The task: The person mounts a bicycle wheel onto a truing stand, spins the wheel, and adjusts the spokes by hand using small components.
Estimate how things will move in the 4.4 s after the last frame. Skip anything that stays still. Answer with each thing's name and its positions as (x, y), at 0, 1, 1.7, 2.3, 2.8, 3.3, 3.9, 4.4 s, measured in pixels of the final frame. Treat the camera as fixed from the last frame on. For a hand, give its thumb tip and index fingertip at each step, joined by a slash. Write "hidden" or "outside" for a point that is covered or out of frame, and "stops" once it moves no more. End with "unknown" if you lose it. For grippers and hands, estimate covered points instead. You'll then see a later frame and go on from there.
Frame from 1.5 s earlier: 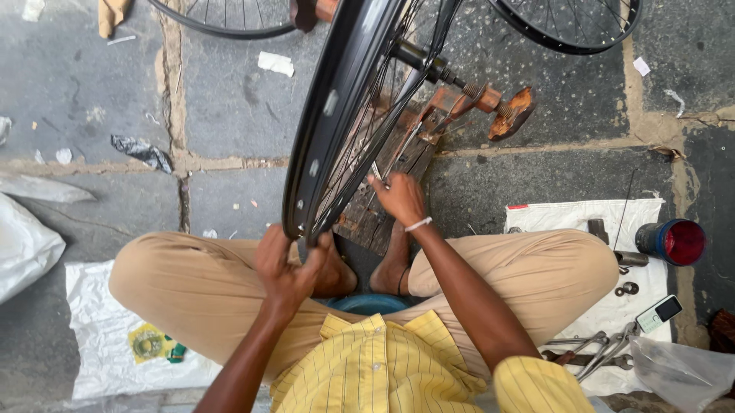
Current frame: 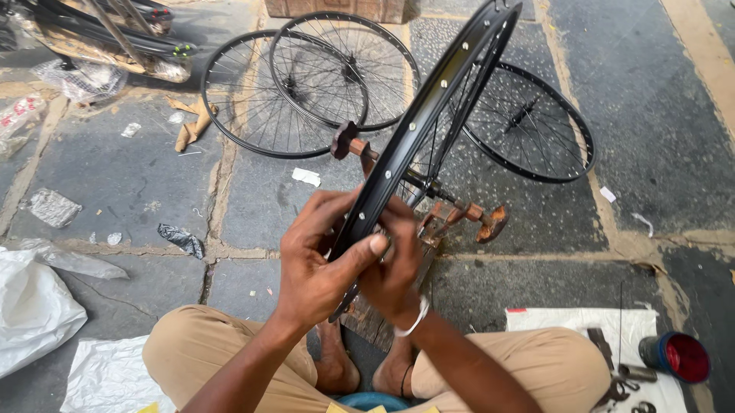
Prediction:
black spoked bicycle wheel: (423, 161) (380, 192) (372, 192) (372, 186) (387, 175) (371, 186) (375, 185) (394, 158)
small metal spoke key: (385, 239) (373, 254) (372, 253) (373, 253) (373, 253) (373, 253) (373, 257) (382, 247)
left hand: (387, 240)/(372, 185) (317, 295)/(319, 291) (336, 295)/(331, 291) (342, 296)/(334, 287) (372, 227)/(346, 193) (341, 303)/(330, 286) (320, 305)/(306, 292) (345, 270)/(321, 224)
right hand: (360, 233)/(375, 206) (370, 256)/(386, 275) (370, 256)/(385, 275) (370, 257)/(386, 277) (371, 254)/(387, 275) (370, 256)/(387, 276) (370, 260)/(387, 280) (344, 247)/(348, 219)

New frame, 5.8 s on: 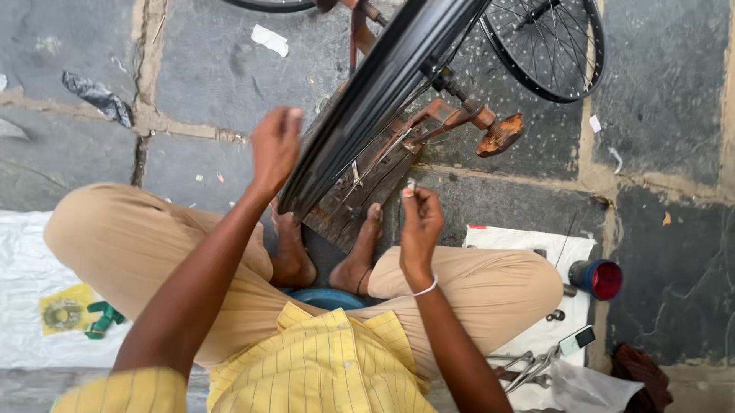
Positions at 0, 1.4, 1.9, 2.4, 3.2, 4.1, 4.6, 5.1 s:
black spoked bicycle wheel: (396, 92) (438, 71) (391, 77) (411, 81) (414, 88) (417, 90) (441, 88) (395, 96)
small metal spoke key: (410, 185) hidden (364, 181) (367, 185) stops
left hand: (294, 119)/(292, 124) (336, 129)/(327, 131) (312, 237)/(304, 209) (322, 229)/(312, 210) (321, 220)/(307, 208) (301, 231)/(285, 208) (380, 182)/(342, 115) (320, 233)/(308, 214)
right hand: (409, 197)/(409, 199) (362, 191)/(365, 179) (359, 196)/(361, 184) stops

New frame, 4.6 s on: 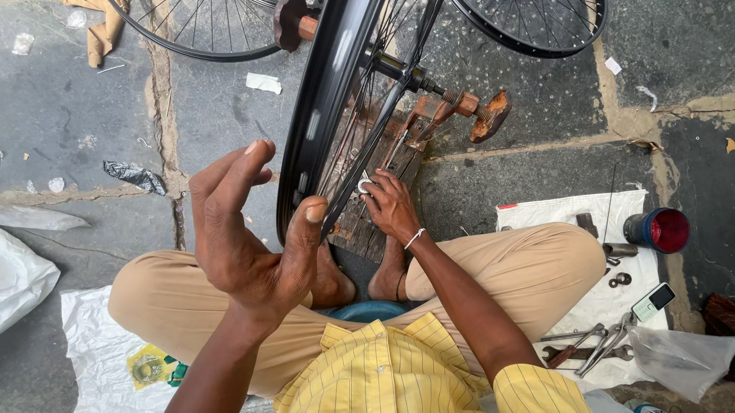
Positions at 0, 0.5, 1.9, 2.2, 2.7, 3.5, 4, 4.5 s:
black spoked bicycle wheel: (362, 80) (355, 92) (394, 51) (390, 65) (374, 79) (366, 89) (389, 59) (389, 59)
small metal spoke key: (364, 184) (363, 186) hidden hidden (428, 148) (384, 201) (388, 196) (388, 196)
left hand: (323, 190)/(259, 142) (325, 242)/(309, 228) (333, 223)/(298, 173) (340, 220)/(289, 152) (239, 212)/(289, 199) (331, 230)/(319, 223) (313, 229)/(282, 220) outside/(312, 2)
right hand: (365, 198)/(364, 187) (365, 198)/(364, 188) (318, 186)/(305, 150) (333, 175)/(314, 145) (419, 161)/(424, 156) (389, 214)/(387, 203) (527, 75)/(495, 98) (492, 68)/(484, 80)

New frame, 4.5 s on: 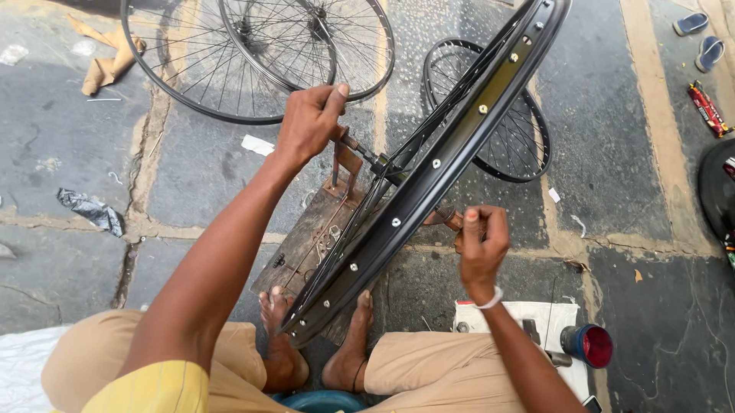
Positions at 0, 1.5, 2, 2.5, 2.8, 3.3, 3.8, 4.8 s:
left hand: (345, 87)/(338, 116) (344, 126)/(328, 141) (343, 108)/(325, 123) (349, 104)/(352, 123) (360, 121)/(341, 141) (343, 110)/(326, 122) (339, 112)/(344, 128) (320, 97)/(310, 133)
right hand: (479, 204)/(470, 210) (483, 236)/(481, 235) (491, 219)/(482, 216) (479, 215)/(464, 226) (483, 246)/(482, 236) (488, 236)/(486, 227) (478, 235)/(517, 215) (399, 285)/(409, 274)

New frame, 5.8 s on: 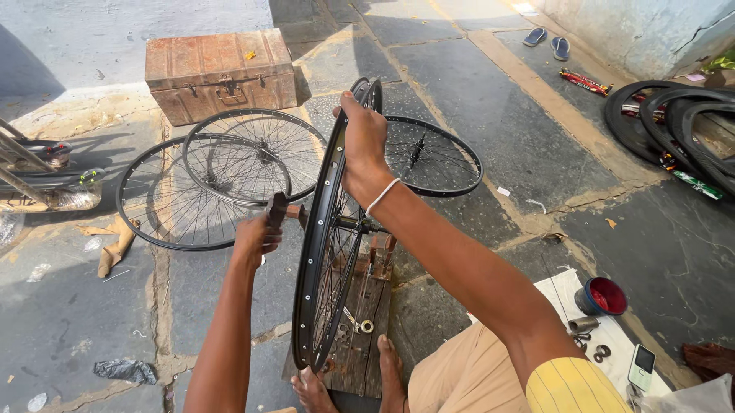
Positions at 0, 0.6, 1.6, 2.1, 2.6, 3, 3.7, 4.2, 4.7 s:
black spoked bicycle wheel: (339, 223) (335, 227) (337, 223) (329, 222) (393, 135) (475, 170) (445, 239) (457, 185) (451, 171)
left hand: (269, 207)/(276, 223) (262, 208)/(269, 229) (197, 271)/(205, 284) (221, 311)/(217, 308) (204, 321)/(195, 319) (203, 331)/(191, 334) (198, 341)/(183, 343) (208, 347)/(195, 350) (215, 336)/(205, 336)
right hand: (345, 91)/(336, 108) (351, 82)/(346, 96) (356, 83)/(354, 86) (339, 123)/(327, 132) (495, 25)/(482, 35) (545, 88)/(539, 92) (442, 281)/(439, 283) (460, 222)/(455, 227) (409, 296)/(420, 294)

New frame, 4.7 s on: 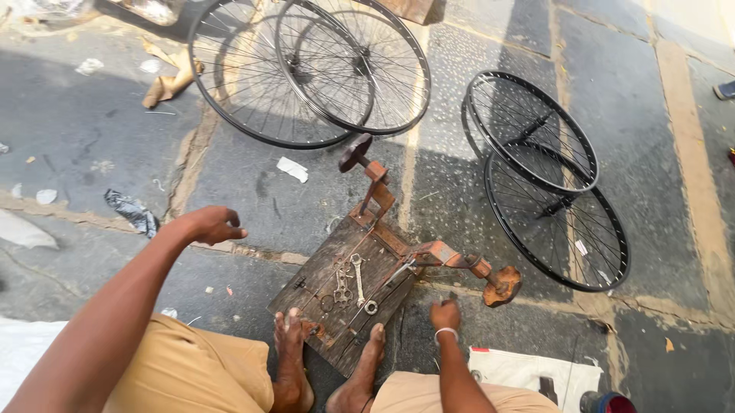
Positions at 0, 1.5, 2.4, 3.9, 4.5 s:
black spoked bicycle wheel: (354, 60) (349, 51) (229, 203) (226, 181) (237, 180)
left hand: (246, 232)/(237, 224) (315, 23)/(303, 25) (204, 164)/(180, 147) (226, 194)/(202, 172) (187, 162)/(203, 167)
right hand: (433, 295)/(443, 298) (395, 329)/(434, 316) (388, 165)/(380, 186) (397, 155)/(393, 169) (405, 164)/(412, 162)

